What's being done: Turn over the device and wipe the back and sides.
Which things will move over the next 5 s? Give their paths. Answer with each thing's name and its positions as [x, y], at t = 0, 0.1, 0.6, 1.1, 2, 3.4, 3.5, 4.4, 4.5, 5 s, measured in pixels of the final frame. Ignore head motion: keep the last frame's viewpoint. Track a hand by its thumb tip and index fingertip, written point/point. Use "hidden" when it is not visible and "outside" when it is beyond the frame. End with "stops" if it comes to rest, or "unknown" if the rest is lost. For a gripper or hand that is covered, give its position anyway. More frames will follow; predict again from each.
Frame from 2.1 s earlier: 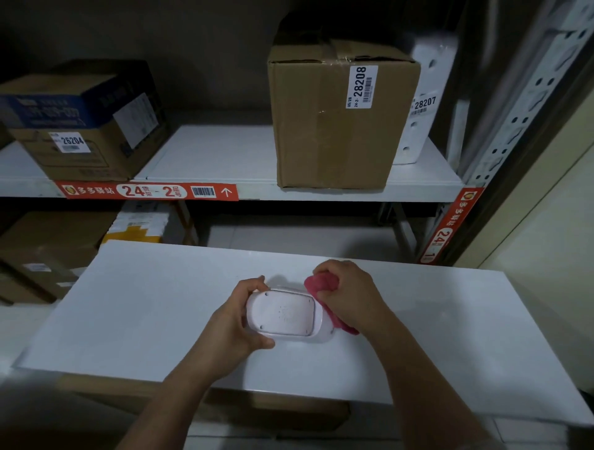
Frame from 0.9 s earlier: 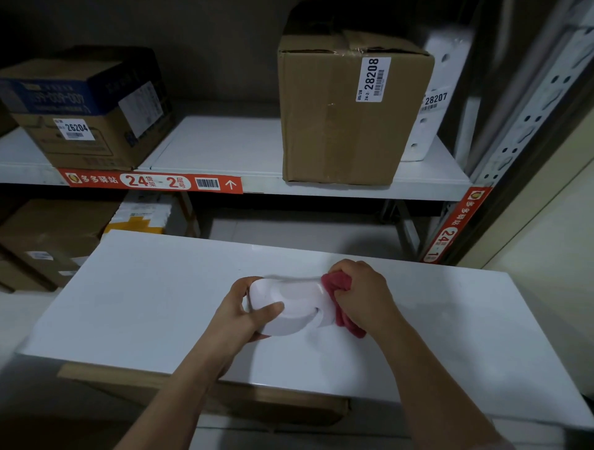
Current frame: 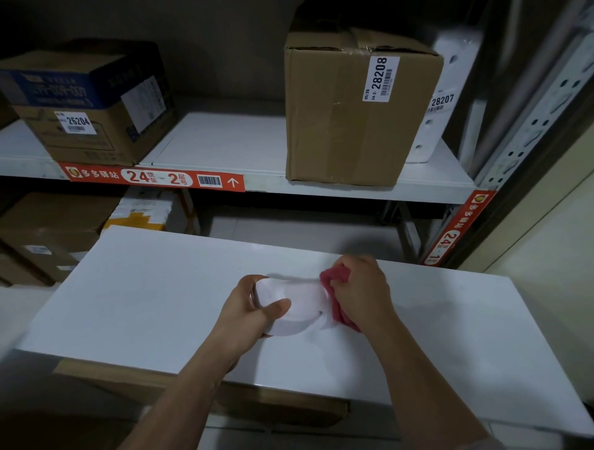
white device with black screen: [293, 304] [296, 304] [302, 306] [301, 306] [295, 304] [297, 304] [298, 302] [309, 305] [307, 306] [301, 307]
pink cleaning cloth: [335, 291] [341, 293] [344, 291] [348, 295] [347, 308] [337, 294] [340, 296] [331, 281] [316, 278] [296, 280]
left hand: [285, 298]/[272, 279] [288, 299]/[275, 276] [295, 309]/[287, 274] [293, 309]/[285, 276] [284, 295]/[270, 278] [295, 314]/[278, 275] [295, 313]/[277, 274] [303, 313]/[281, 268] [304, 313]/[284, 273] [295, 316]/[289, 276]
right hand: [336, 278]/[335, 275] [341, 277]/[339, 275] [339, 279]/[333, 285] [342, 280]/[338, 283] [346, 288]/[349, 289] [335, 288]/[325, 278] [338, 289]/[327, 277] [344, 285]/[321, 283] [316, 276]/[305, 277] [295, 279]/[281, 279]

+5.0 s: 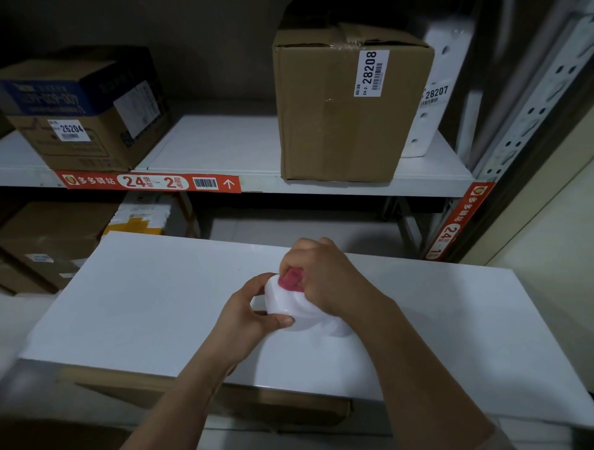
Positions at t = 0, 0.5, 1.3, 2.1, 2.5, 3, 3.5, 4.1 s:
white device with black screen: [299, 307] [307, 304] [297, 308] [304, 304] [309, 312] [308, 318] [314, 327] [313, 320]
pink cleaning cloth: [292, 279] [350, 296] [311, 291] [347, 304] [352, 304] [333, 310] [295, 297] [334, 298]
left hand: [293, 316]/[285, 276] [293, 317]/[283, 279] [295, 316]/[275, 283] [294, 311]/[274, 287] [289, 314]/[284, 299] [299, 314]/[293, 298] [310, 328]/[297, 291] [304, 347]/[297, 299]
right hand: [292, 279]/[278, 279] [346, 288]/[347, 295] [306, 293]/[307, 297] [337, 301]/[337, 304] [355, 300]/[346, 302] [327, 303]/[323, 309] [289, 296]/[281, 294] [330, 291]/[317, 286]

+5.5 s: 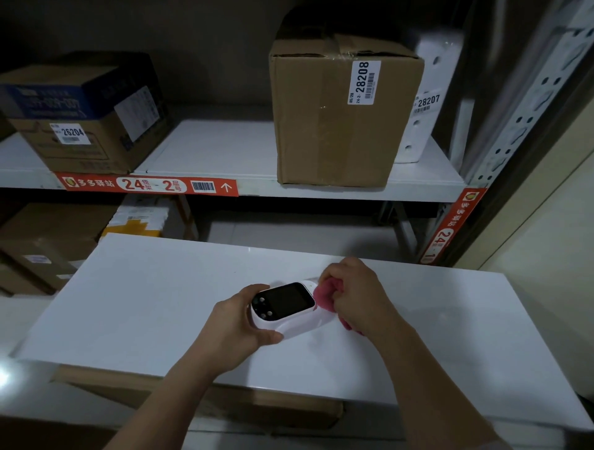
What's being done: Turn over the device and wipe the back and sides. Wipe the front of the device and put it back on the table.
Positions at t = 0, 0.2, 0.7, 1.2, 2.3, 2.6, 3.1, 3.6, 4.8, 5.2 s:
pink cleaning cloth: [328, 295] [319, 279] [326, 302] [344, 325] [317, 295] [309, 298] [297, 295] [292, 300] [323, 297] [344, 313]
left hand: [282, 338]/[274, 287] [281, 344]/[280, 286] [278, 345]/[280, 286] [276, 342]/[275, 287] [279, 329]/[274, 288] [283, 332]/[278, 288] [286, 335]/[281, 292] [289, 335]/[285, 294] [282, 326]/[276, 290] [279, 330]/[262, 289]
right hand: [337, 297]/[324, 294] [330, 291]/[317, 282] [326, 300]/[321, 300] [336, 315]/[325, 309] [320, 285]/[312, 289] [308, 296]/[297, 291] [293, 292]/[286, 281] [282, 295]/[275, 285] [328, 286]/[320, 283] [340, 301]/[333, 288]

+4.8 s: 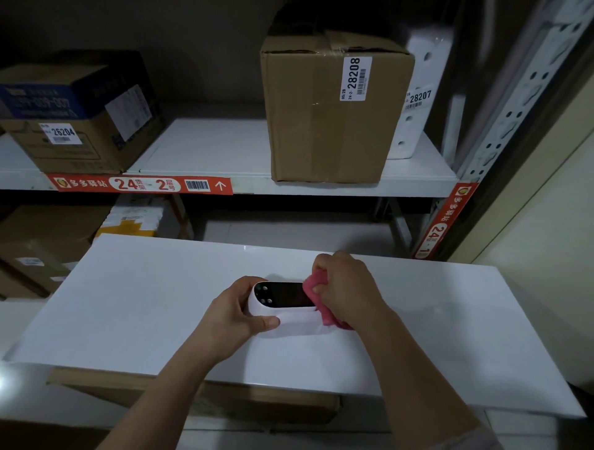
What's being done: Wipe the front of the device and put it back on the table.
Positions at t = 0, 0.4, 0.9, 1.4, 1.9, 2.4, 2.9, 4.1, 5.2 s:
white device with black screen: [286, 304] [281, 307] [274, 312] [267, 313] [267, 314] [268, 313] [269, 311] [266, 314] [294, 306]
pink cleaning cloth: [318, 293] [339, 308] [330, 297] [333, 329] [318, 298] [340, 323] [331, 323] [326, 303] [326, 308]
left hand: [278, 322]/[272, 287] [275, 326]/[257, 287] [258, 335]/[249, 299] [252, 337]/[242, 302] [250, 339]/[243, 304] [251, 336]/[247, 301] [253, 334]/[246, 299] [250, 339]/[243, 302] [263, 298]/[309, 266]
right hand: [323, 282]/[315, 279] [335, 296]/[328, 284] [323, 291]/[323, 274] [329, 312]/[314, 308] [316, 290]/[302, 277] [340, 314]/[319, 306] [329, 304]/[309, 305] [316, 293]/[307, 286] [317, 300]/[293, 280]

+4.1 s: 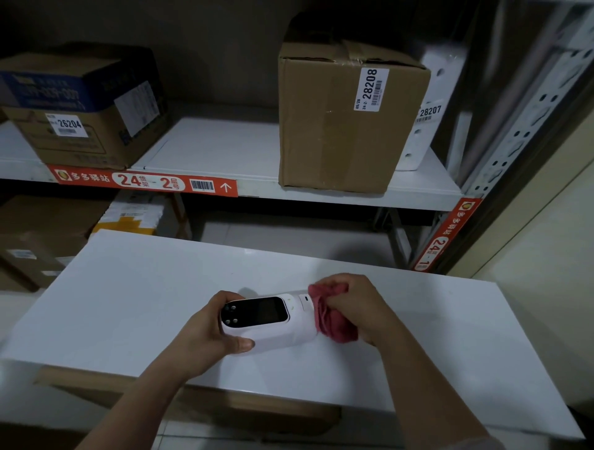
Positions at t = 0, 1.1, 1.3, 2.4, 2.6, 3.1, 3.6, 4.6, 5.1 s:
white device with black screen: [269, 320] [316, 318] [323, 310] [292, 309] [287, 314] [275, 312] [282, 310] [268, 306] [265, 304]
pink cleaning cloth: [330, 312] [330, 317] [332, 324] [322, 318] [325, 310] [313, 284] [313, 284] [294, 258] [274, 267]
left hand: [251, 345]/[246, 307] [268, 304]/[317, 273] [287, 311]/[330, 272] [271, 310]/[281, 267] [273, 309]/[277, 265] [272, 305]/[276, 263] [271, 304]/[277, 263] [271, 301]/[278, 264] [270, 302]/[275, 259]
right hand: [320, 301]/[312, 294] [321, 308]/[297, 287] [323, 313]/[308, 299] [320, 310]/[307, 289] [311, 297]/[314, 277] [310, 287]/[300, 268] [322, 292]/[295, 273] [302, 265]/[283, 258] [286, 268]/[258, 254]

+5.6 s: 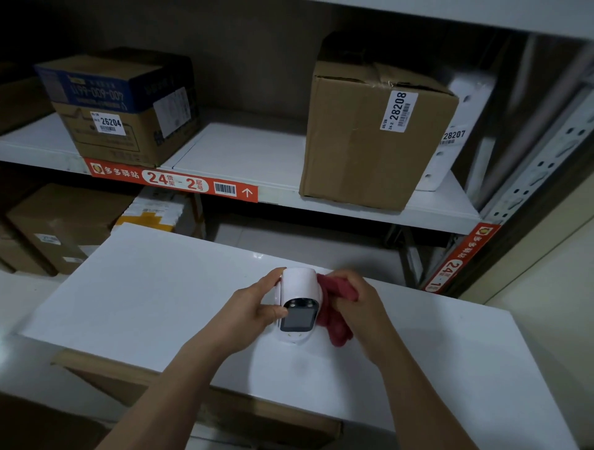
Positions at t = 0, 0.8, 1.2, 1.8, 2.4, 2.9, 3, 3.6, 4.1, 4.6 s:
white device with black screen: [298, 304] [295, 297] [291, 301] [323, 320] stops
pink cleaning cloth: [334, 305] [326, 299] [320, 306] [342, 299] [337, 276] [343, 274] [344, 274] [375, 284] [341, 329] [338, 319]
left hand: [284, 307]/[290, 270] [281, 306]/[290, 267] [275, 309]/[286, 269] [277, 314]/[278, 263] [335, 270]/[321, 264] [322, 239]/[335, 256] [317, 241]/[331, 253] [364, 302]/[347, 290] [258, 274]/[250, 256] [249, 297]/[247, 277]
right hand: [333, 298]/[324, 284] [322, 280]/[310, 276] [316, 284]/[309, 282] [340, 291]/[343, 277] [349, 259]/[348, 253] [351, 272]/[358, 250] [354, 270]/[356, 253] [384, 282]/[385, 264] [354, 321]/[349, 315] [324, 342]/[333, 320]

